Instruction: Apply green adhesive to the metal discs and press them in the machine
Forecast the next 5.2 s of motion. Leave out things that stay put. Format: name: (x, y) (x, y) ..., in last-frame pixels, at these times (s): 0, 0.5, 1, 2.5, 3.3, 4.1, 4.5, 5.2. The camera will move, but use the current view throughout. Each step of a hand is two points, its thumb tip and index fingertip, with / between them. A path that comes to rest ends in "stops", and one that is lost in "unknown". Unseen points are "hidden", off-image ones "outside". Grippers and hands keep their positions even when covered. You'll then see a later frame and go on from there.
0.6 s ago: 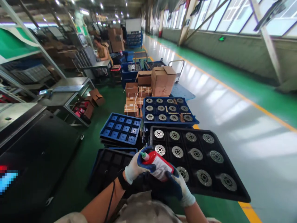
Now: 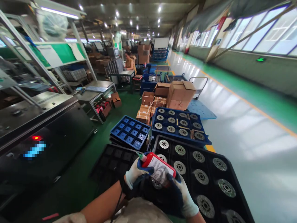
red adhesive bottle with white label: (159, 168) (168, 169) (200, 173) (184, 159) (181, 155) (180, 151) (183, 151) (188, 152)
right hand: (167, 173)/(163, 168) (163, 172)/(155, 167) (195, 175)/(195, 171) (178, 166)/(183, 160) (176, 163)/(179, 157) (174, 157)/(178, 153) unknown

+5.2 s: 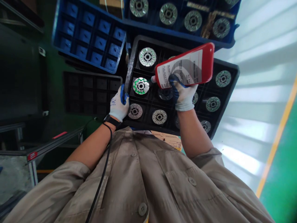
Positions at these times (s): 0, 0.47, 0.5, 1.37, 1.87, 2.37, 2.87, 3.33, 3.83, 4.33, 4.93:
red adhesive bottle with white label: (184, 68) (185, 72) (186, 72) (191, 78) (208, 94) (205, 91) (201, 89) (199, 86) (199, 82) (201, 79) (208, 77)
left hand: (126, 98)/(124, 84) (126, 97)/(123, 84) (126, 97)/(123, 84) (125, 96)/(123, 83) (122, 93)/(119, 82) stops
right hand: (170, 81)/(179, 72) (171, 85)/(181, 77) (171, 85)/(181, 77) (175, 86)/(182, 78) (194, 102)/(202, 95) unknown

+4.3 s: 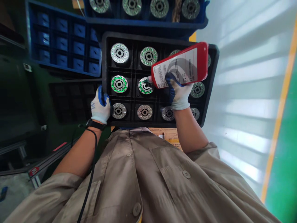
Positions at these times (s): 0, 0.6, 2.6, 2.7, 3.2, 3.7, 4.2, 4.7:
red adhesive bottle with white label: (179, 67) (186, 64) (228, 93) (224, 92) (213, 90) (209, 88) (207, 84) (204, 79)
left hand: (106, 97)/(101, 85) (105, 97)/(100, 85) (102, 95)/(96, 84) stops
right hand: (165, 78)/(175, 69) (171, 75)/(181, 67) (220, 95)/(215, 86) (211, 97)/(214, 92) (200, 97)/(208, 92) (196, 96)/(204, 91) (193, 93)/(202, 87) (192, 88)/(201, 81)

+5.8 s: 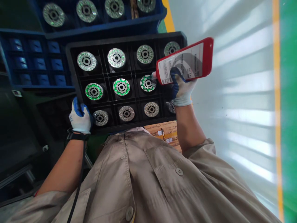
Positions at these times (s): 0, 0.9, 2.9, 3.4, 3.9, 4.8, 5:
red adhesive bottle with white label: (185, 63) (191, 66) (216, 113) (213, 112) (209, 110) (207, 105) (205, 103)
left hand: (84, 106)/(75, 97) (83, 107)/(75, 97) (79, 104)/(70, 93) (78, 104)/(70, 93) unknown
right hand: (171, 74)/(181, 66) (176, 76)/(187, 70) (206, 117)/(212, 113) (203, 117)/(209, 113) (198, 115)/(206, 109) (197, 109)/(202, 103) (195, 108)/(202, 102)

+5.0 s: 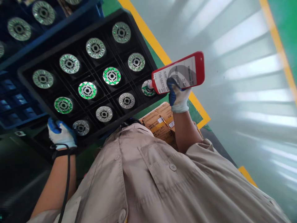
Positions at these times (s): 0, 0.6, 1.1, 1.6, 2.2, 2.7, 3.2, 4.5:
red adhesive bottle with white label: (178, 74) (183, 70) (186, 67) (190, 69) (194, 74) (197, 77) (163, 86) (152, 86)
left hand: (61, 124)/(56, 117) (61, 124)/(55, 117) (60, 124)/(52, 117) (61, 124)/(50, 118) (60, 124)/(49, 117) (60, 124)/(50, 118) (62, 123)/(53, 115) (64, 123)/(55, 117)
right hand: (170, 83)/(177, 75) (173, 78)/(180, 70) (175, 76)/(183, 70) (179, 78)/(187, 72) (182, 82)/(190, 76) (184, 85)/(192, 79) (154, 99)/(160, 87) (145, 99)/(152, 89)

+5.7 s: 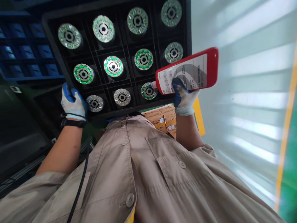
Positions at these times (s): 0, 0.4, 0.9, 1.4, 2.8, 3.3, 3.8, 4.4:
red adhesive bottle with white label: (187, 72) (189, 70) (195, 72) (200, 76) (196, 74) (169, 77) (162, 77) (157, 80)
left hand: (77, 86)/(71, 83) (74, 92)/(66, 83) (73, 91)/(65, 82) (73, 93)/(68, 83) (74, 93)/(69, 83) (77, 92)/(68, 83) (79, 92)/(70, 83) (81, 92)/(71, 83)
right hand: (174, 84)/(183, 77) (176, 82)/(186, 73) (180, 84)/(191, 74) (183, 86)/(196, 77) (183, 85)/(194, 77) (163, 90)/(172, 77) (153, 92)/(162, 79) (147, 97)/(157, 79)

